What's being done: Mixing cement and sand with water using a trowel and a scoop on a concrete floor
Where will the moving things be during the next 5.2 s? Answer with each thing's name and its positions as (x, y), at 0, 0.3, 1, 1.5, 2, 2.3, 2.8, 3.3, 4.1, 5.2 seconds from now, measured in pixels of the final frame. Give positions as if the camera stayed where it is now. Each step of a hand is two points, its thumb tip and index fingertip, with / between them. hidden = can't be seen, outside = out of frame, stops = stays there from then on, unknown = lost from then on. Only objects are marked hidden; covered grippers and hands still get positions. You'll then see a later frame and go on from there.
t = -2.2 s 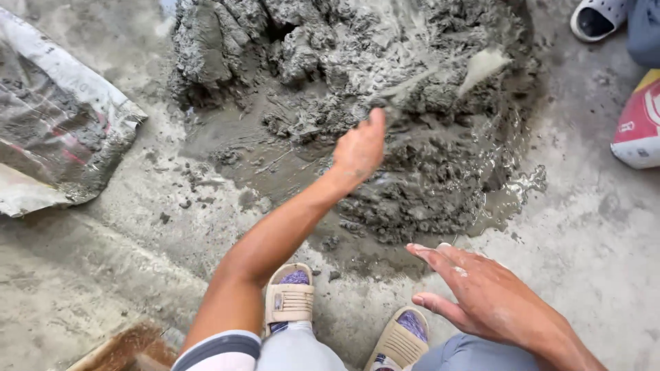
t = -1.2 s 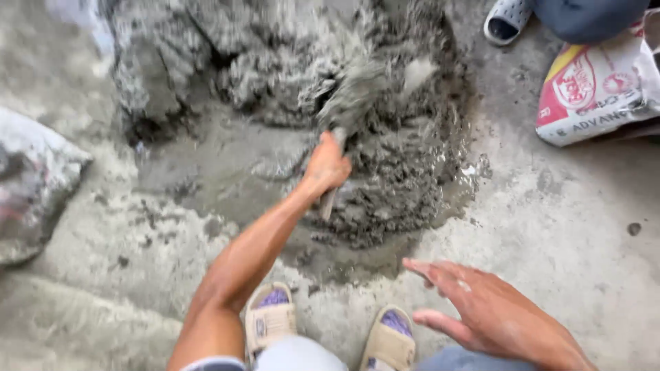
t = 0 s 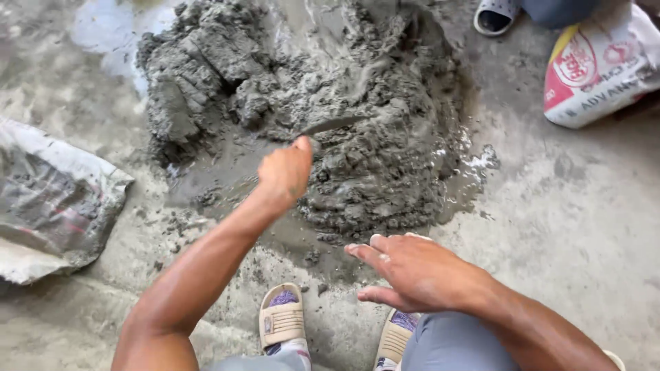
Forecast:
steel trowel with wooden handle: (322, 128) (345, 147) (117, 223) (193, 155) (242, 150) (326, 117) (325, 137) (241, 174) (264, 133) (157, 183)
left hand: (295, 164)/(295, 151) (336, 169)/(336, 159) (138, 245)/(128, 241) (206, 179)/(201, 177) (256, 174)/(254, 169) (312, 153)/(310, 142) (311, 169)/(307, 166) (240, 213)/(239, 208) (276, 161)/(269, 165) (177, 196)/(177, 201)
right hand: (360, 301)/(349, 249) (356, 296)/(343, 249) (372, 266)/(359, 230) (348, 239)/(345, 211) (359, 249)/(354, 209) (368, 273)/(363, 225) (378, 277)/(368, 231) (383, 269)/(372, 225) (391, 265)/(380, 225) (376, 244)/(375, 216)

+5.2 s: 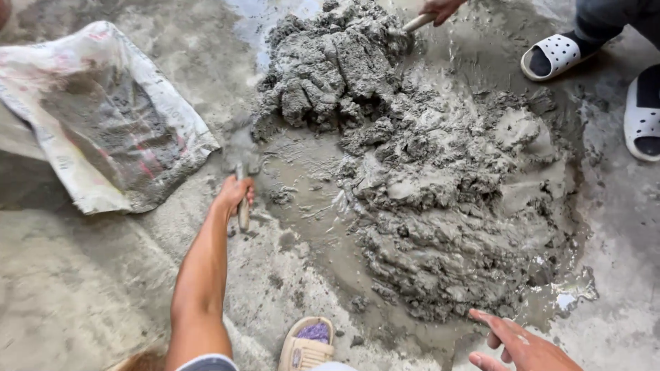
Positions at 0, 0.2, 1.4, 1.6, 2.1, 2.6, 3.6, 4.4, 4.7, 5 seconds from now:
steel trowel with wooden handle: (241, 165) (288, 134) (297, 158) (253, 98) (298, 147) (357, 193) (391, 187) (330, 148) (361, 150) (414, 187)
left hand: (253, 185)/(252, 190) (295, 153)/(293, 157) (297, 190)/(291, 196) (245, 135)/(241, 135) (293, 166)/(289, 160) (355, 225)/(347, 216) (371, 229)/(373, 215) (330, 169)/(329, 171) (350, 185)/(348, 177) (388, 217)/(383, 206)
right hand: (473, 353)/(470, 313) (480, 356)/(477, 315) outside/(486, 329) (483, 352)/(480, 308) (476, 325)/(474, 278) outside/(505, 318) outside/(485, 350) outside/(515, 340) outside/(511, 331) outside/(517, 347)

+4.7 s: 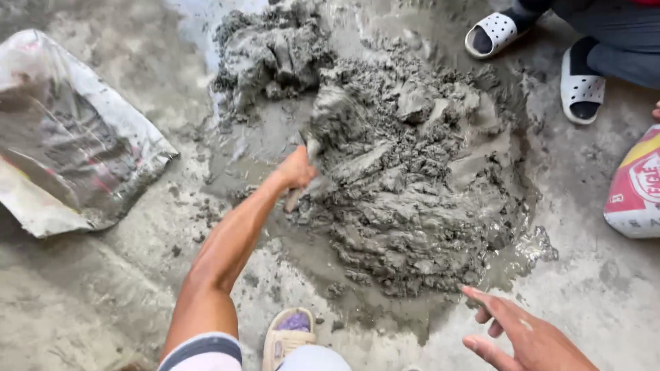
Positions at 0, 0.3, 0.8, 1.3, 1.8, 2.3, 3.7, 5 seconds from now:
steel trowel with wooden handle: (318, 139) (371, 168) (368, 198) (389, 211) (314, 239) (185, 297) (415, 202) (424, 187)
left hand: (311, 174)/(309, 167) (351, 200)/(345, 190) (351, 240)/(350, 231) (378, 192)/(372, 205) (157, 204)/(147, 208) (108, 247)/(87, 257) (226, 224)/(201, 219) (246, 228)/(223, 215)
right hand: (469, 341)/(464, 286) (471, 359)/(468, 299) outside/(459, 319) (390, 218)/(379, 233) (308, 277)/(317, 273) (196, 312)/(220, 317) (429, 226)/(425, 241) (454, 196)/(447, 224)

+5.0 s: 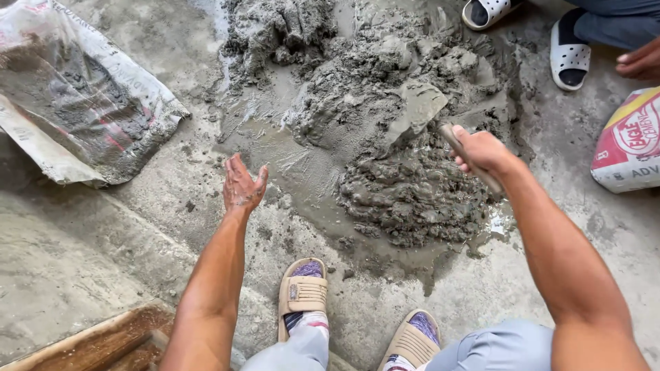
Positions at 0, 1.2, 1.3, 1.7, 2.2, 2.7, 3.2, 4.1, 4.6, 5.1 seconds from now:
steel trowel with wooden handle: (431, 122) (298, 134) (261, 135) (200, 140) (234, 61) (292, 74) (371, 51) outside outside outside
left hand: (262, 166)/(239, 155) (323, 138)/(324, 145) (286, 138)/(282, 144) (213, 175)/(211, 178) (243, 95)/(241, 94) (270, 107)/(270, 96) (383, 117)/(368, 103) outside outside outside
right hand: (459, 127)/(451, 156) (350, 200)/(354, 171) (351, 200)/(355, 172) (395, 209)/(392, 181) (496, 251)/(499, 233) (459, 217)/(456, 199) (561, 307)/(519, 277) unknown

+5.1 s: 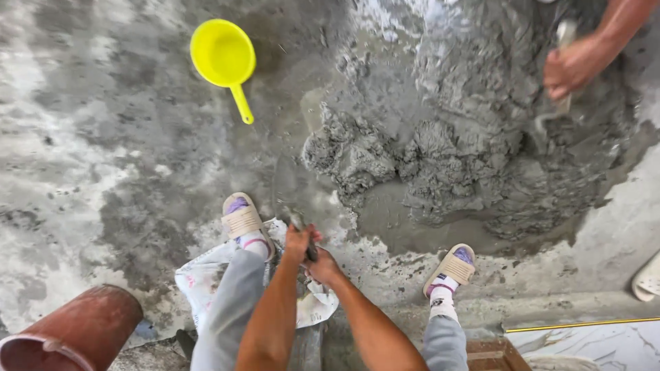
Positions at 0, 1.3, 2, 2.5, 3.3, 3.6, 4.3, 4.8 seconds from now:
steel trowel with wooden handle: (293, 211) (315, 229) (486, 201) (352, 205) (448, 175) (521, 197) (372, 175) (480, 199)
left hand: (314, 225)/(308, 226) (337, 247)/(332, 245) (495, 236)/(479, 226) (369, 233)/(363, 232) (448, 207)/(437, 200) (512, 240)/(496, 229) (376, 213)/(365, 208) (489, 249)/(471, 236)
right hand: (301, 260)/(304, 260) (338, 270)/(336, 259) (472, 255)/(470, 251) (370, 260)/(369, 248) (428, 227)/(426, 224) (490, 251)/(488, 254) (368, 231)/(367, 231) (451, 257)/(446, 258)

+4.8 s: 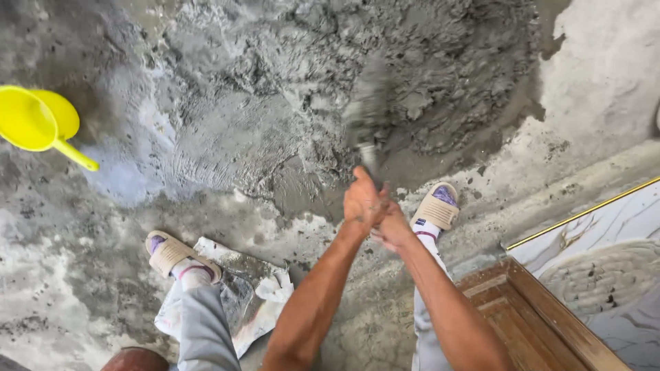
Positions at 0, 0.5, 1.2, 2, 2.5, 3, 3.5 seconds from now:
steel trowel with wooden handle: (367, 129) (267, 219) (371, 153) (194, 194) (263, 97) (409, 54) (191, 116)
left hand: (392, 186)/(366, 178) (311, 230)/(303, 236) (401, 187)/(385, 184) (239, 209)/(236, 207) (289, 141)/(277, 134) (424, 110)/(402, 109) (231, 279)/(220, 271)
right hand: (371, 208)/(368, 211) (309, 258)/(308, 246) (390, 209)/(393, 203) (240, 226)/(243, 221) (266, 151)/(266, 155) (402, 108)/(407, 142) (209, 154)/(224, 163)

